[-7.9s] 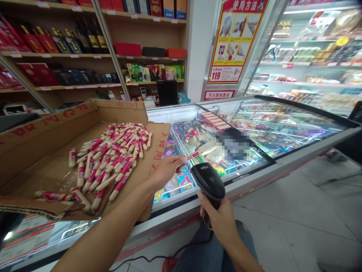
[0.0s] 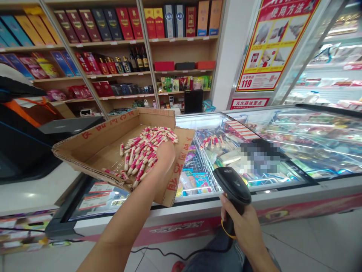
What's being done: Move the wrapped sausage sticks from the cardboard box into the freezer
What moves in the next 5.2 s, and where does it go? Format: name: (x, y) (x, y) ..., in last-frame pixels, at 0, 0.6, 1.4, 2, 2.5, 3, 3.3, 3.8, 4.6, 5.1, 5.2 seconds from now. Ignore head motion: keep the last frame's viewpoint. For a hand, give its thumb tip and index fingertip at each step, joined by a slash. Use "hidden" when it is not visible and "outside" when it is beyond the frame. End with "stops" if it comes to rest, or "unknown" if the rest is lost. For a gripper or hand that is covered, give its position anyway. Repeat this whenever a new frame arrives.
black handheld barcode scanner: (233, 187) (226, 183) (226, 183) (222, 185) (223, 186) (223, 186) (222, 185) (222, 186) (235, 186) (238, 189) (237, 191)
sausage stick with pink label: hidden (206, 155) (210, 159) (209, 160) (209, 161) (210, 161) (210, 162) (209, 161) (198, 141) (200, 144) (200, 144)
left hand: (168, 147)/(169, 149) (201, 158)/(197, 165) (203, 162)/(202, 161) (204, 163)/(202, 160) (204, 163)/(202, 161) (205, 164)/(204, 162) (205, 164)/(203, 162) (204, 164)/(203, 162) (195, 145)/(196, 148) (184, 147)/(183, 148) (173, 152)/(172, 155)
right hand: (220, 195)/(221, 204) (215, 190)/(216, 197) (215, 190)/(217, 199) (211, 192)/(213, 203) (210, 193)/(213, 204) (211, 192)/(213, 203) (210, 192)/(212, 203) (211, 193)/(213, 202) (222, 193)/(221, 199) (224, 196)/(223, 204) (223, 198)/(222, 205)

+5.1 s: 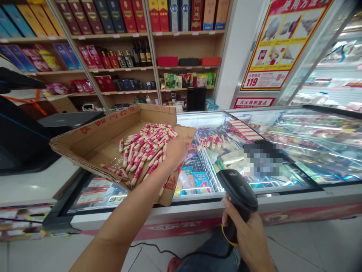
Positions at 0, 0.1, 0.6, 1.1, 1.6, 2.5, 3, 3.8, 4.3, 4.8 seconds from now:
black handheld barcode scanner: (238, 192) (237, 194) (236, 200) (237, 197) (234, 193) (224, 195) stops
sausage stick with pink label: (162, 189) (162, 189) (166, 181) (196, 156) (207, 159) (208, 166) stops
left hand: (184, 145)/(183, 147) (172, 150)/(172, 153) (164, 187)/(161, 187) (193, 159)/(189, 165) (201, 162)/(196, 163) (205, 164)/(198, 172) (202, 165)/(198, 171) stops
right hand: (223, 198)/(221, 207) (222, 201)/(221, 207) (222, 208)/(220, 212) (221, 205)/(219, 210) (220, 200)/(218, 208) (212, 201)/(212, 213) (211, 199)/(212, 213) (212, 198)/(211, 206) stops

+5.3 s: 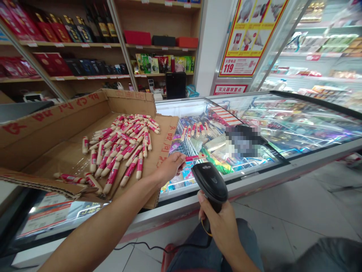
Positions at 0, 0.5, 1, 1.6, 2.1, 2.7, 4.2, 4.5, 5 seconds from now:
black handheld barcode scanner: (210, 184) (215, 182) (222, 181) (222, 183) (222, 185) (218, 185) (212, 185) stops
sausage stick with pink label: (192, 158) (182, 141) (180, 139) (177, 137) stops
sausage stick with pink label: (149, 141) (149, 141) (149, 141) (149, 141) (148, 141) (186, 151) (197, 162) (197, 161) (196, 159)
left hand: (188, 156)/(183, 162) (183, 147)/(184, 149) (179, 137)/(181, 134) (164, 134)/(162, 131) (143, 139)/(140, 140) (183, 152)/(179, 159) (191, 166)/(193, 161) (191, 165)/(194, 162) (189, 163)/(192, 160)
right hand: (199, 193)/(200, 199) (203, 191)/(202, 196) (209, 191)/(207, 193) (208, 191)/(208, 195) (210, 194)/(208, 198) (207, 195)/(205, 198) (200, 195)/(201, 202) stops

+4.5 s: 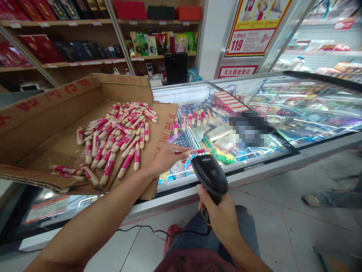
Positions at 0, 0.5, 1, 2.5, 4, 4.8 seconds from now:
black handheld barcode scanner: (210, 176) (210, 175) (212, 169) (223, 175) (214, 172) (213, 173)
sausage stick with pink label: (197, 152) (195, 150) (178, 123) stops
sausage stick with pink label: (147, 132) (147, 132) (147, 132) (157, 122) (195, 148) (194, 147)
left hand: (189, 156)/(193, 152) (188, 153)/(191, 151) (175, 128)/(174, 130) (148, 131)/(149, 130) (189, 152)/(191, 147) (188, 151)/(191, 146)
right hand: (198, 186)/(199, 194) (198, 186)/(199, 193) (200, 180)/(202, 192) (210, 185)/(209, 191) (200, 182)/(203, 196) (200, 183)/(202, 193)

